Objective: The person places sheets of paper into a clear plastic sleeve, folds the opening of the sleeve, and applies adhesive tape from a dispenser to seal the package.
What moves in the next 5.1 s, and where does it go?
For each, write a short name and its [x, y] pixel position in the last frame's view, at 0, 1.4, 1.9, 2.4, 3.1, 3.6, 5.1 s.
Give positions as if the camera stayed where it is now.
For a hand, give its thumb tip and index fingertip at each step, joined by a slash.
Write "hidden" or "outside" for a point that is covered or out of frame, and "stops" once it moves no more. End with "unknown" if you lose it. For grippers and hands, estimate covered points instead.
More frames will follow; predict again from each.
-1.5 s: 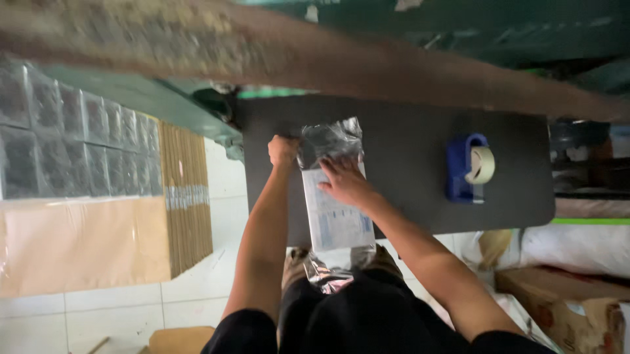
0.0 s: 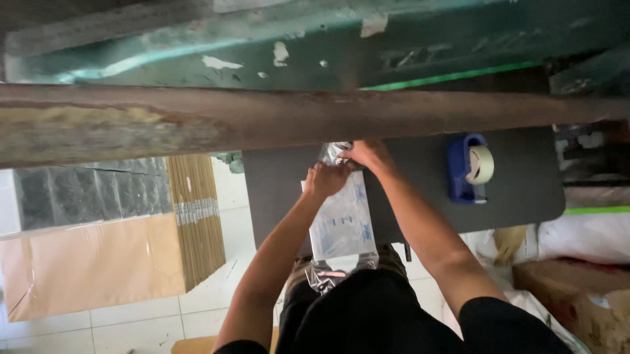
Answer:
left hand: [351, 164]/[338, 176] [325, 157]/[323, 153] [334, 191]/[326, 164] [329, 197]/[335, 188] [327, 196]/[333, 189] [329, 210]/[339, 196] [343, 224]/[335, 198]
right hand: [350, 143]/[356, 137] [333, 175]/[331, 175] [333, 188]/[326, 172] [345, 212]/[342, 205] [340, 198]/[334, 192] [343, 208]/[337, 200] [353, 201]/[364, 174]

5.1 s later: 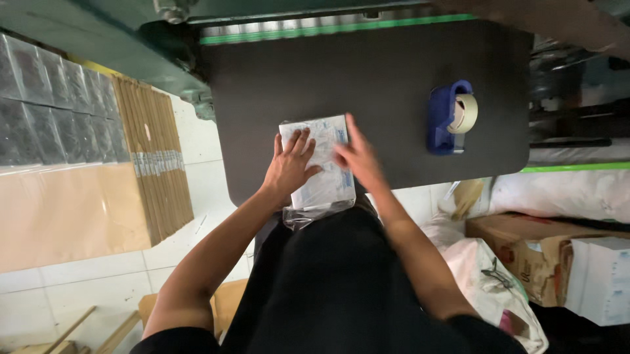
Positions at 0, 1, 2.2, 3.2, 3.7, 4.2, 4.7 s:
plastic-wrapped stack of printed paper: [318, 162] [325, 156] [327, 169] [329, 166] [331, 164] [334, 164] [330, 168]
left hand: [321, 169]/[313, 142] [304, 137]/[294, 145] [311, 100]/[290, 98] [289, 83]/[279, 93] [324, 105]/[315, 128] [338, 108]/[330, 112] [319, 88]/[312, 88]
right hand: [334, 145]/[346, 116] [326, 164]/[346, 161] [359, 102]/[365, 105] [318, 136]/[320, 115] [302, 133]/[313, 129] [358, 109]/[351, 105] [340, 115]/[335, 122]

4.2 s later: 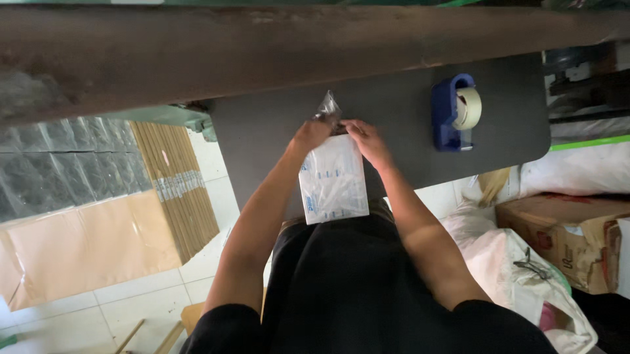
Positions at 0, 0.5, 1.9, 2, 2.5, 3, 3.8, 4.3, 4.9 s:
left hand: [332, 120]/[325, 125] [309, 104]/[303, 103] [322, 150]/[313, 132] [321, 149]/[315, 133] [331, 144]/[321, 136] [322, 152]/[315, 140] [321, 155]/[311, 139] [315, 155]/[316, 137] [318, 150]/[309, 143]
right hand: [347, 124]/[341, 120] [329, 134]/[327, 139] [327, 155]/[320, 147] [328, 155]/[328, 152] [383, 161]/[386, 145] [475, 128]/[479, 124] [402, 185]/[398, 178] [314, 146]/[334, 125] [326, 166]/[357, 132]

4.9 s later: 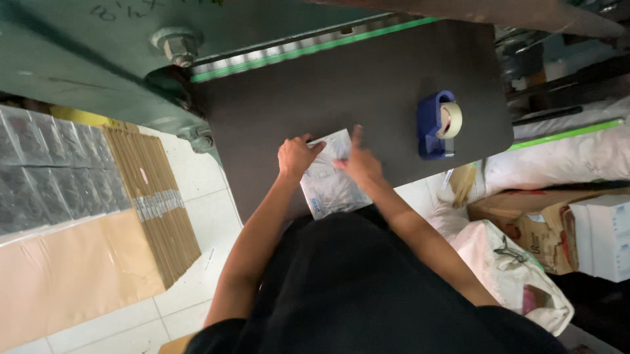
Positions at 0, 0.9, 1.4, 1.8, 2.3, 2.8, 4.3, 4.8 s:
plastic-wrapped stack of printed paper: [333, 175] [334, 145] [320, 115] [271, 211] [27, 237] outside outside hidden
left hand: [325, 146]/[315, 142] [344, 168]/[338, 129] [319, 132]/[303, 113] [221, 269]/[204, 258] outside outside [207, 337]/[220, 337] outside
right hand: [335, 160]/[362, 127] [370, 183]/[360, 170] [366, 193]/[363, 181] [313, 204]/[303, 190] [45, 224]/[58, 223] outside unknown

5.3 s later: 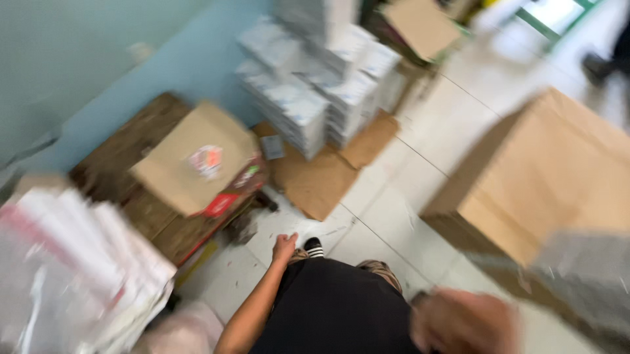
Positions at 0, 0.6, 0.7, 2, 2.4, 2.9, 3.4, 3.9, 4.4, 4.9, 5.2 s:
single clear plastic sheet: hidden hidden hidden [38, 226] [423, 336] outside outside outside outside outside outside
bundle of clear plastic sheets with label: [44, 293] [44, 293] [44, 293] outside [106, 318] outside outside outside outside outside outside
left hand: [297, 232]/[290, 242] [225, 272]/[221, 274] [146, 292]/[135, 296] outside unknown
right hand: [426, 279]/[425, 307] [293, 221]/[287, 207] [243, 214]/[240, 202] [31, 234]/[46, 178] outside outside outside outside outside outside outside

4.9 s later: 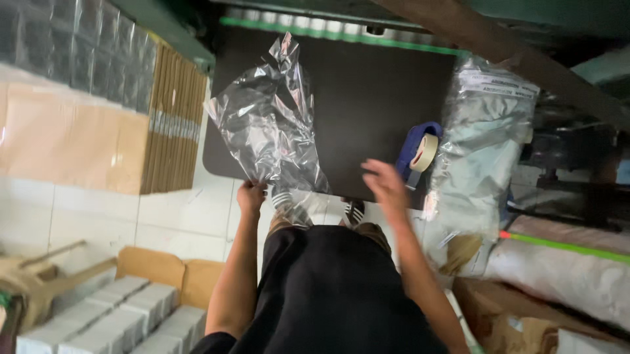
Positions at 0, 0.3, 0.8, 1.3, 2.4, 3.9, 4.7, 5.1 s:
single clear plastic sheet: [271, 133] [256, 133] [219, 102] [249, 122] [278, 116] [278, 126] [275, 120] [273, 122]
left hand: [265, 180]/[258, 178] [240, 177]/[242, 179] [251, 142]/[218, 111] [169, 139]/[165, 143] [282, 127]/[263, 95] [312, 136]/[307, 107] [281, 121]/[276, 97] [280, 144]/[276, 109]
right hand: [372, 174]/[381, 158] [321, 134]/[308, 138] [264, 118]/[278, 103] [345, 128]/[347, 128] [314, 175]/[332, 153] [285, 203]/[288, 197] [284, 194]/[283, 196] [274, 209]/[274, 213]

